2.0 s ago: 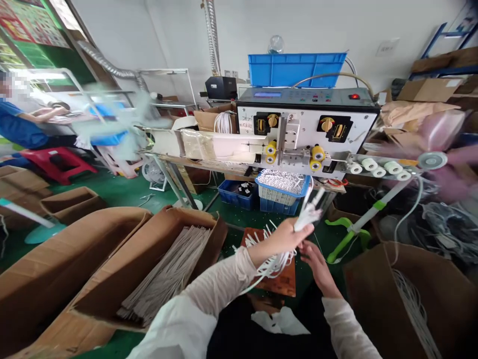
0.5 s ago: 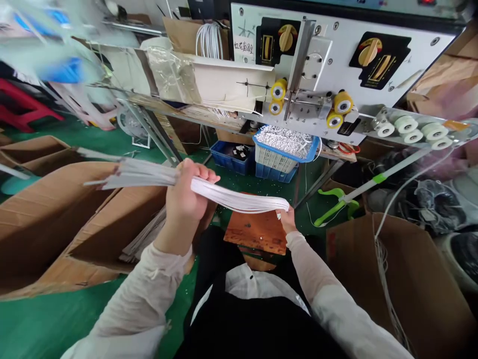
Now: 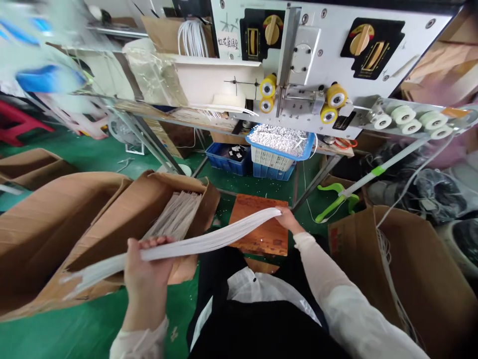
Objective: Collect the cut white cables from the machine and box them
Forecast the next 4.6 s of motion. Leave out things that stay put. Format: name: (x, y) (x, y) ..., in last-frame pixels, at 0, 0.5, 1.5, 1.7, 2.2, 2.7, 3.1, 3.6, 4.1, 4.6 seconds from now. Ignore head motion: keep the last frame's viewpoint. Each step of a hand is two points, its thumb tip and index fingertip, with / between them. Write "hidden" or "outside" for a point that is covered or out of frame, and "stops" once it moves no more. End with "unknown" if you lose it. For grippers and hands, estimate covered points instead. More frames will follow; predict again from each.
large bundle of cut white cables: (178, 248) (246, 259) (253, 204) (263, 129) (256, 119) (234, 140) (236, 143) (204, 165) (181, 181) (181, 195)
left hand: (141, 233)/(152, 252) (235, 238)/(235, 230) (275, 155)/(272, 164) (279, 81)/(279, 99) (256, 73)/(259, 93) (230, 102)/(242, 127) (235, 113)/(248, 132) (202, 136)/(209, 154) (164, 154)/(181, 169) (160, 171)/(174, 184)
right hand: (273, 212)/(277, 215) (298, 214)/(299, 222) (230, 229)/(231, 220) (230, 222)/(229, 223) (277, 201)/(273, 202) (280, 204)/(279, 206) (287, 201)/(287, 210) (277, 210)/(279, 216) (279, 210)/(280, 212) (275, 216)/(276, 218)

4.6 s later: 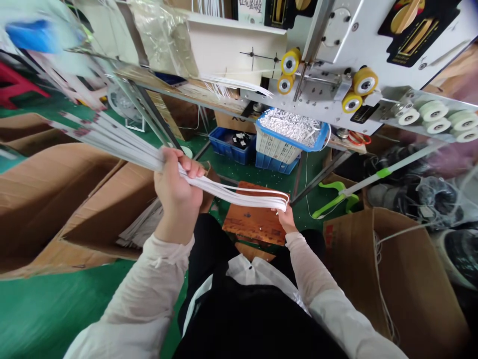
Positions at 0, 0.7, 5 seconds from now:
large bundle of cut white cables: (183, 175) (190, 191) hidden
left hand: (165, 143)/(179, 159) (168, 163)/(179, 178) unknown

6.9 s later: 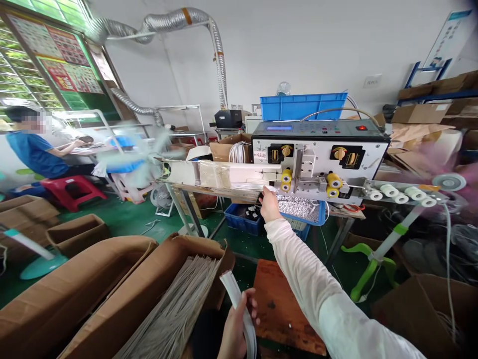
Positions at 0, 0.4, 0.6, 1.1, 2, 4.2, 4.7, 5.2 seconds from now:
large bundle of cut white cables: (246, 321) (241, 321) (234, 318) (260, 308) (275, 349) (224, 324) (220, 317) (216, 309)
small bunch of cut white cables: (246, 185) (251, 184) (252, 198) (279, 291) hidden hidden hidden hidden
loose white cable strand: hidden hidden hidden hidden hidden (261, 278) (274, 268) (233, 252)
left hand: (247, 293)/(253, 292) (242, 292)/(249, 291) (236, 287)/(242, 286) (265, 272)/(271, 274) (277, 303)/(288, 302) (235, 308)/(240, 308) unknown
right hand: (264, 186)/(266, 186) (268, 179)/(266, 179) (266, 205)/(259, 201) (275, 271)/(273, 286) (270, 286)/(263, 272) (252, 275)/(249, 279) (281, 276)/(282, 275) (239, 254)/(241, 252)

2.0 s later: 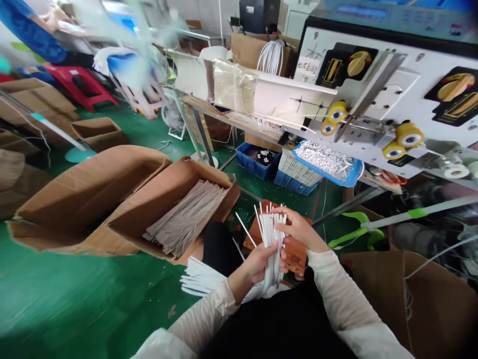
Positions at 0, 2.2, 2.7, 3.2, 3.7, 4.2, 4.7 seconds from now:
large bundle of cut white cables: (269, 271) (225, 235) (222, 230) (220, 225) (219, 253) (240, 273) (282, 275)
loose white cable strand: hidden (259, 213) (271, 209) (239, 186) (233, 234) (265, 250) hidden
left hand: (280, 242)/(288, 243) (235, 227)/(238, 228) unknown
right hand: (275, 226)/(270, 212) (251, 208)/(249, 210) (277, 217)/(277, 216) (244, 190)/(247, 189) (243, 253)/(243, 261) (282, 286)/(278, 288) (314, 216)/(304, 216)

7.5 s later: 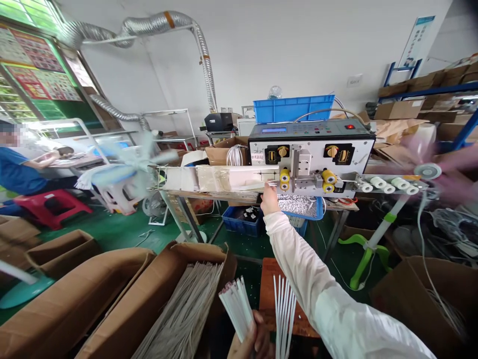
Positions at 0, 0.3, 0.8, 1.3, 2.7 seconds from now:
large bundle of cut white cables: hidden (244, 324) (282, 331) (309, 327) hidden
small bunch of cut white cables: (250, 185) (253, 191) (303, 318) hidden hidden
long uncut white cable: (420, 229) (420, 229) (420, 229) (420, 229) (439, 222)
right hand: (266, 181)/(265, 180) (268, 189)/(262, 187) (282, 284)/(282, 301) (296, 267)/(285, 255) (421, 236)/(420, 232)

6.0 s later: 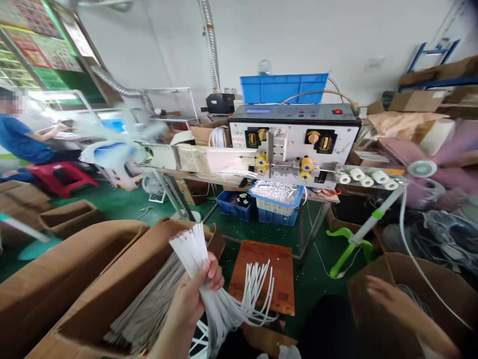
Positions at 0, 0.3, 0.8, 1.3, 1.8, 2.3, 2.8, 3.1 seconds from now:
large bundle of cut white cables: (217, 304) (201, 304) (194, 306) (190, 300) (211, 284) (240, 296) (247, 295) (257, 222)
small bunch of cut white cables: (235, 174) (235, 174) (235, 174) (232, 170) (237, 261) hidden hidden hidden
left hand: (210, 262)/(214, 262) (200, 268)/(206, 267) (195, 271)/(202, 268) (190, 265)/(198, 261) (217, 245)/(223, 243) (243, 258)/(251, 253) (257, 261)/(261, 253) (263, 189)/(270, 191)
right hand: (349, 283)/(343, 274) (256, 237)/(252, 228) (245, 170)/(246, 172) (242, 166)/(238, 167) (211, 236)/(220, 246) (237, 234)/(236, 220) (252, 234)/(251, 216) (254, 238)/(259, 210)

